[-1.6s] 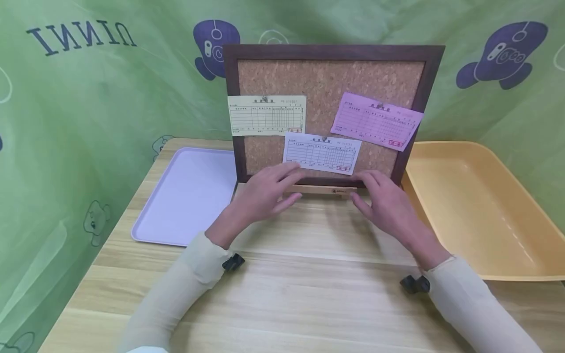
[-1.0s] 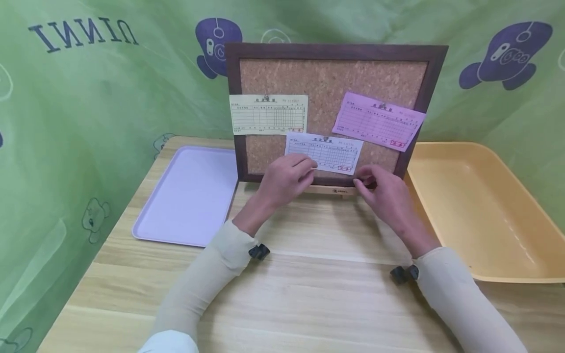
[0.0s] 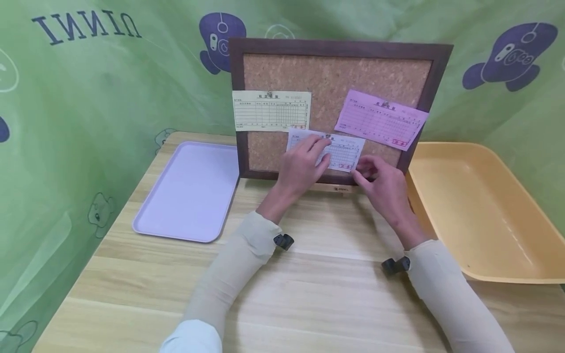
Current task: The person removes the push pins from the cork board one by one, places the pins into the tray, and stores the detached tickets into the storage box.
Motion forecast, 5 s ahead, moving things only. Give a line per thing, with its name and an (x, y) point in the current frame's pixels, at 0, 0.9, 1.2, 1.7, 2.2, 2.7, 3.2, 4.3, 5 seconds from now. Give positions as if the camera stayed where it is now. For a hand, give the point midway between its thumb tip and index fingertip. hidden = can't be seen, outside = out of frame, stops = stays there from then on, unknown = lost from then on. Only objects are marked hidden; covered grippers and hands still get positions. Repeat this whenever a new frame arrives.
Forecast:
left hand: (330, 147) (331, 135) (330, 134) (330, 135) (331, 134) (331, 135) (331, 135) (330, 143) (320, 149)

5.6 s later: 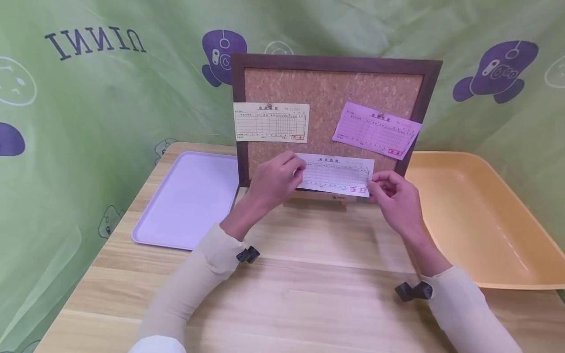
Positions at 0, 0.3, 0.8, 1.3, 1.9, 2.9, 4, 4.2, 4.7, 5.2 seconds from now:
white paper ticket: (333, 175) (344, 183) (370, 189) (401, 185) (440, 195) (453, 213) (456, 222) (455, 222) (456, 225) (458, 227)
left hand: (300, 168) (280, 173) (249, 176) (227, 181) (212, 192) (212, 198) (214, 202) (215, 202) (214, 201) (219, 193)
right hand: (370, 183) (384, 191) (414, 200) (446, 193) (488, 198) (495, 215) (493, 221) (492, 223) (492, 223) (477, 205)

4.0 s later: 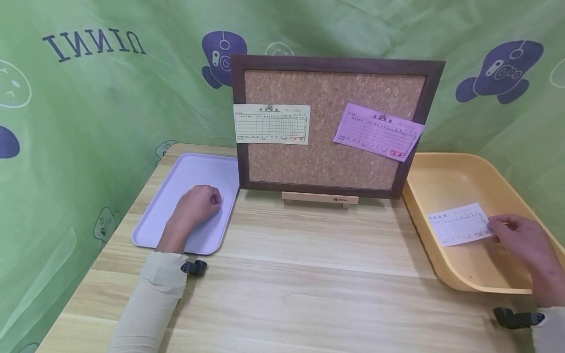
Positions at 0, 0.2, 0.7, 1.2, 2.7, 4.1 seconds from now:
left hand: (214, 205) (215, 204) (214, 203) (219, 196) (260, 151) (270, 111)
right hand: (497, 224) (496, 226) (496, 226) (481, 208) (347, 168) (309, 112)

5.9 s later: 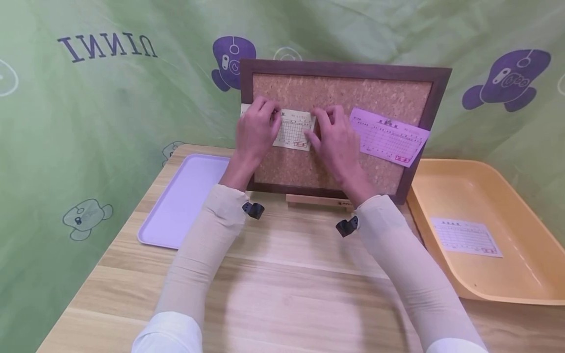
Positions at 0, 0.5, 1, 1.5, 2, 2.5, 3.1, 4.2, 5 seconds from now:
pale yellow paper ticket: (279, 127) (279, 128) (279, 128) (279, 128) (280, 128) (279, 129) (279, 129) (286, 134) (312, 158)
left hand: (277, 109) (276, 110) (276, 111) (276, 110) (275, 110) (276, 111) (274, 115) (257, 130) (228, 161)
right hand: (308, 120) (309, 119) (309, 119) (312, 121) (311, 121) (311, 121) (311, 120) (324, 123) (352, 145)

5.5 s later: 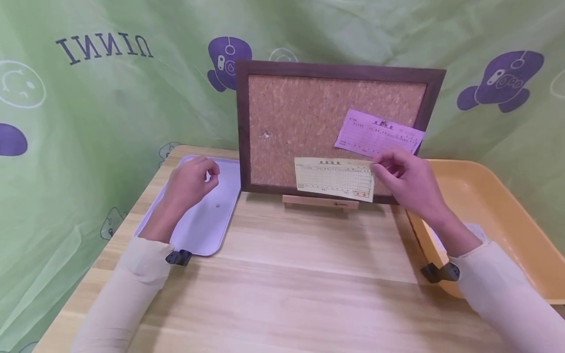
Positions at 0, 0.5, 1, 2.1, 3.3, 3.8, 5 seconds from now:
pale yellow paper ticket: (335, 178) (357, 185) (387, 191) (433, 213) (457, 231) (455, 234) (451, 236)
left hand: (213, 174) (200, 185) (199, 196) (202, 200) (204, 203) (205, 204) (213, 198)
right hand: (376, 167) (403, 178) (439, 187) (481, 206) (482, 221) stops

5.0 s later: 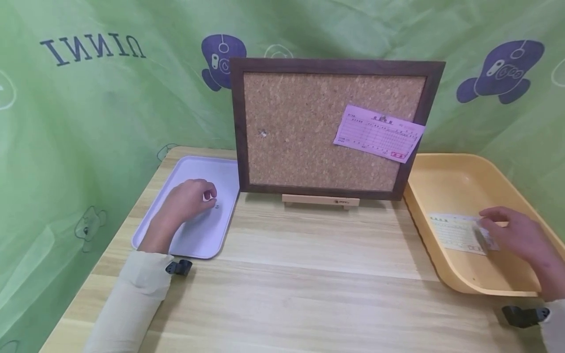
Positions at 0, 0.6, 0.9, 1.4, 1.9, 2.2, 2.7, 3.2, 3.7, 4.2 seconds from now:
left hand: (212, 200) (241, 189) (263, 185) (297, 177) (339, 167) (355, 159) (373, 142) (377, 125) (383, 118) (388, 116)
right hand: (485, 218) (477, 195) (466, 181) (453, 164) (443, 143) (433, 136) (427, 133) (426, 131) (428, 129) (430, 128)

